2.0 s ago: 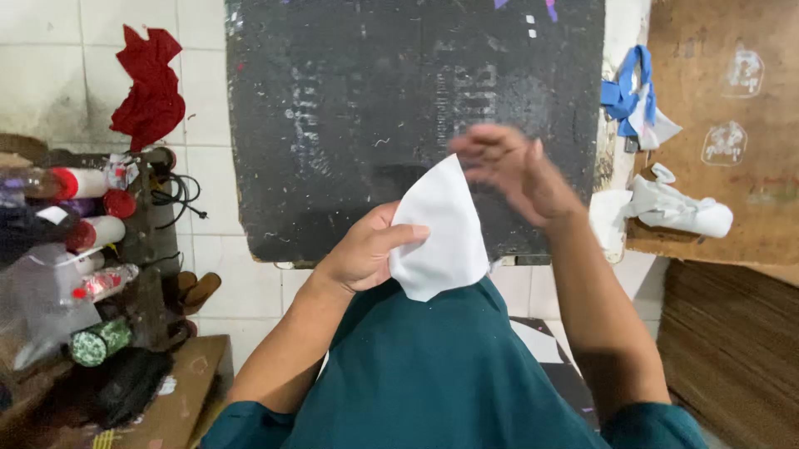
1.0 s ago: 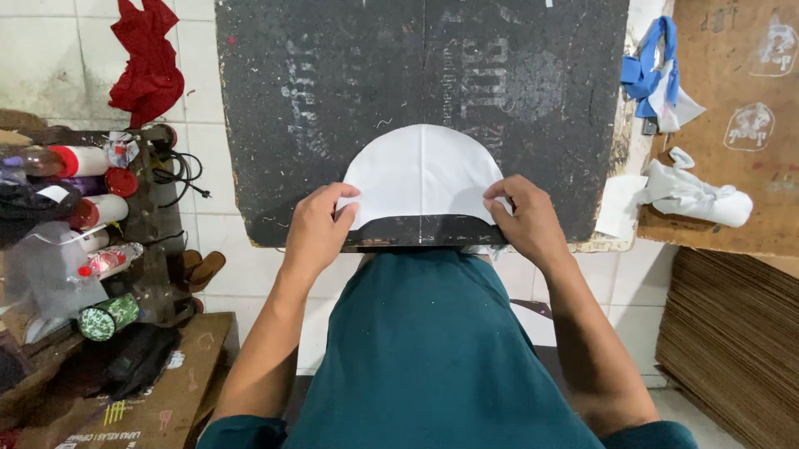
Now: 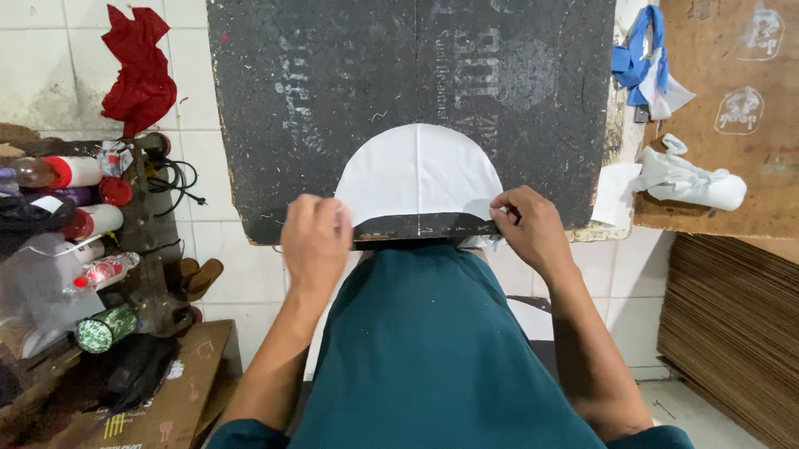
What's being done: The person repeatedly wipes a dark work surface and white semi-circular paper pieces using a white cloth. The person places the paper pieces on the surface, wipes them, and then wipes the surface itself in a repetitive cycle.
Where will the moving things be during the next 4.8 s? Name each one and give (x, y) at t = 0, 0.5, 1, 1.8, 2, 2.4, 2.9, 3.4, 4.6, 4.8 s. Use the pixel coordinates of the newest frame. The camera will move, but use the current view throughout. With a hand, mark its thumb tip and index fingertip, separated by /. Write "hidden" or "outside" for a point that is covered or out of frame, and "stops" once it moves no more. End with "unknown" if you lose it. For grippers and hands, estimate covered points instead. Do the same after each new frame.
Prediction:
white semicircular fabric piece: (615, 193) (615, 193) (615, 193) (615, 193) (615, 193) (615, 193) (619, 188) (706, 241) (492, 201) (436, 200)
left hand: (342, 212)/(339, 212) (468, 236)/(458, 147) (465, 261)/(479, 204) (455, 179)/(432, 127) (463, 184)/(438, 126) (467, 186)/(443, 128) (498, 196)/(457, 157) (696, 250)/(669, 245) (386, 240)/(372, 220) (345, 219)/(397, 196)
right hand: (493, 216)/(494, 208) (498, 219)/(495, 211) (502, 178)/(495, 169) (460, 197)/(469, 153) (545, 198)/(559, 167) (582, 230)/(583, 216) (587, 207)/(586, 205) (682, 234)/(681, 234) (578, 205)/(570, 206) (451, 262)/(456, 253)

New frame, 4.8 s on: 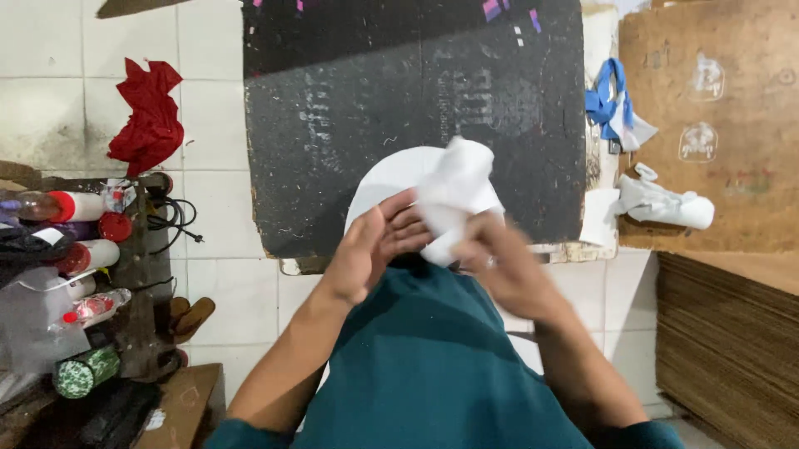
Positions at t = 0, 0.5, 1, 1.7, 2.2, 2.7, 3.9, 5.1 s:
white semicircular fabric piece: (454, 193) (462, 231) (424, 101) (420, 49) (418, 53) (417, 54) (416, 61) (416, 61)
left hand: (377, 209)/(417, 196) (455, 231)/(466, 222) (382, 98)/(383, 83) (353, 55)/(356, 49) (355, 62)/(355, 56) (348, 71)/(349, 69) (399, 109)/(368, 55) (446, 247)/(434, 236)
right hand: (468, 251)/(471, 244) (532, 165)/(451, 166) (483, 86)/(489, 80) (492, 71)/(492, 65) (492, 75)/(493, 67) (496, 82)/(498, 75) (394, 27)/outside (632, 226)/(634, 217)

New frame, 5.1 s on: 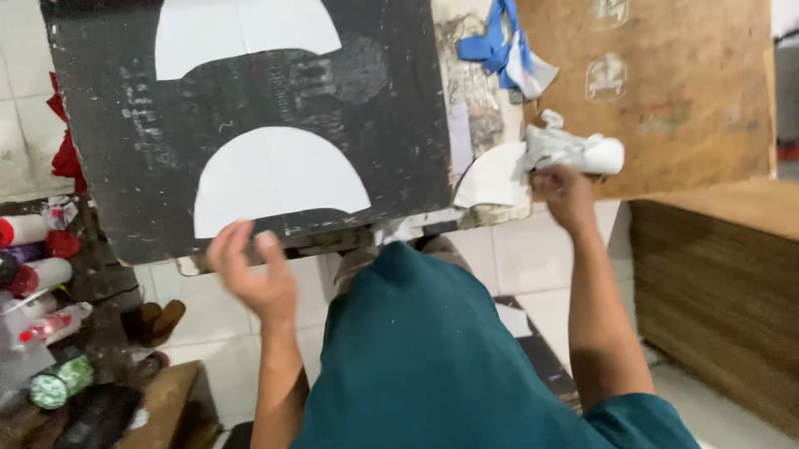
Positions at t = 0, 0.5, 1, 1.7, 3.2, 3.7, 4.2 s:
white semicircular fabric piece: (494, 176) (494, 176) (494, 176) (530, 166) (261, 146) (270, 167) (270, 175)
left hand: (266, 233)/(250, 223) (370, 280)/(371, 271) (405, 283)/(404, 270) (439, 269)/(433, 245) (187, 175)/(188, 161) (194, 215)/(201, 208) (196, 227)/(197, 224)
right hand: (534, 181)/(536, 171) (468, 213)/(466, 200) (465, 206)/(467, 199) (562, 187)/(556, 186) (322, 151)/(325, 136) (355, 197)/(357, 190) (352, 210)/(354, 203)

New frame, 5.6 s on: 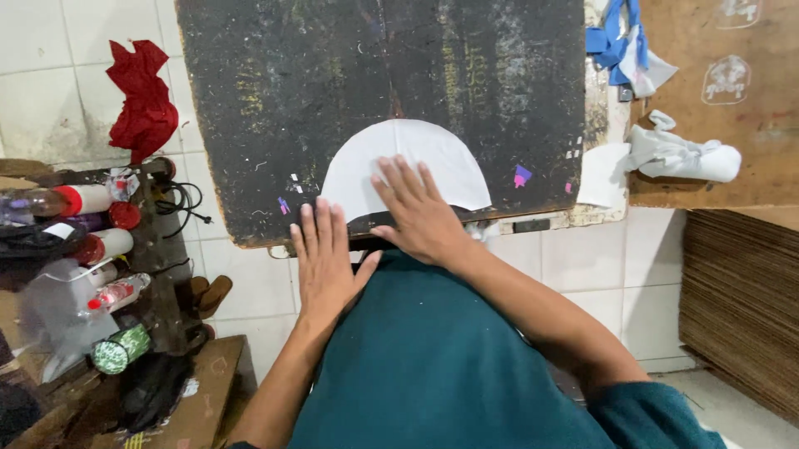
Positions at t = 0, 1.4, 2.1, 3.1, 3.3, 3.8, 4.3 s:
white semicircular fabric piece: (603, 175) (603, 175) (603, 175) (604, 171) (618, 176) (596, 182) (502, 210)
left hand: (381, 255)/(339, 208) (536, 188)/(510, 140) (539, 186)/(516, 138) (536, 186)/(513, 139) (540, 188)/(515, 138) (588, 203)/(582, 205) (500, 224)/(500, 221)
right hand: (371, 230)/(371, 176) (566, 209)/(564, 193) (568, 207)/(564, 196) (580, 186)/(578, 185) (649, 158)/(648, 160) (580, 201)/(574, 203) (503, 224)/(505, 217)

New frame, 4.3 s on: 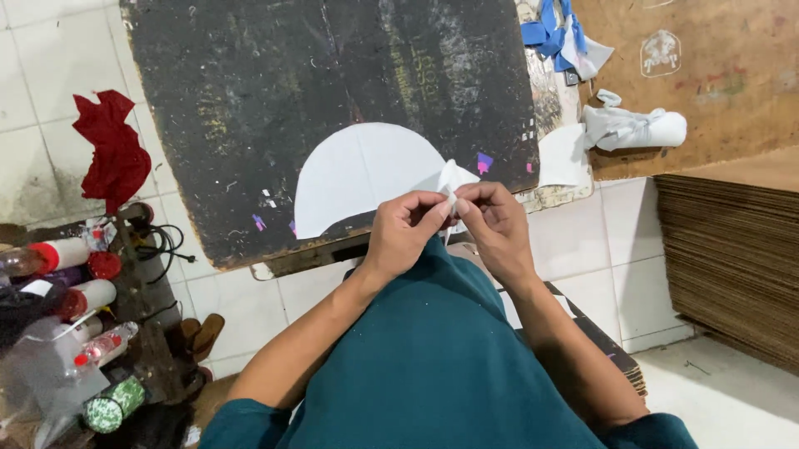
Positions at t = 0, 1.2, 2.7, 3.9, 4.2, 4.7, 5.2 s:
white semicircular fabric piece: (454, 188) (442, 204) (432, 219) (350, 177) (351, 83) (325, 11) outside
left hand: (456, 203)/(457, 202) (442, 225)/(443, 227) (338, 202)/(417, 198) (274, 168)/(262, 125) (273, 92)/(260, 52) (254, 27)/(259, 2) (249, 22)/(250, 8)
right hand: (460, 203)/(461, 197) (454, 220)/(439, 218) (403, 272)/(386, 259) (416, 174)/(411, 170) (397, 34)/(401, 33) (398, 4)/outside (397, 10)/outside

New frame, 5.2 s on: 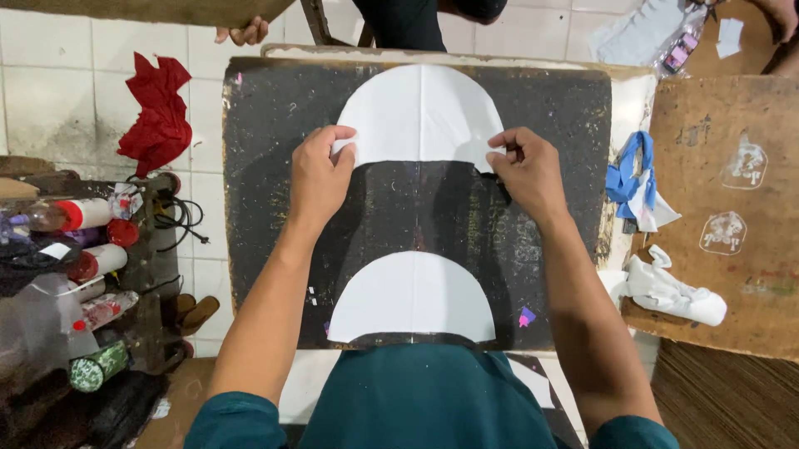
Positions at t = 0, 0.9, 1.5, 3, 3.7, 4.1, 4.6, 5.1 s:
left hand: (348, 148)/(352, 133) (346, 164)/(345, 160) (422, 173)/(408, 134) (394, 206)/(355, 151) (387, 212)/(340, 165) (306, 316)/(281, 291) (493, 416)/(486, 397) (515, 444)/(514, 427)
right hand: (491, 162)/(493, 149) (497, 174)/(498, 163) (499, 177)/(498, 171) (402, 167)/(389, 116) (475, 200)/(499, 157) (543, 287)/(545, 264) (585, 328)/(584, 314) (559, 310)/(561, 308)

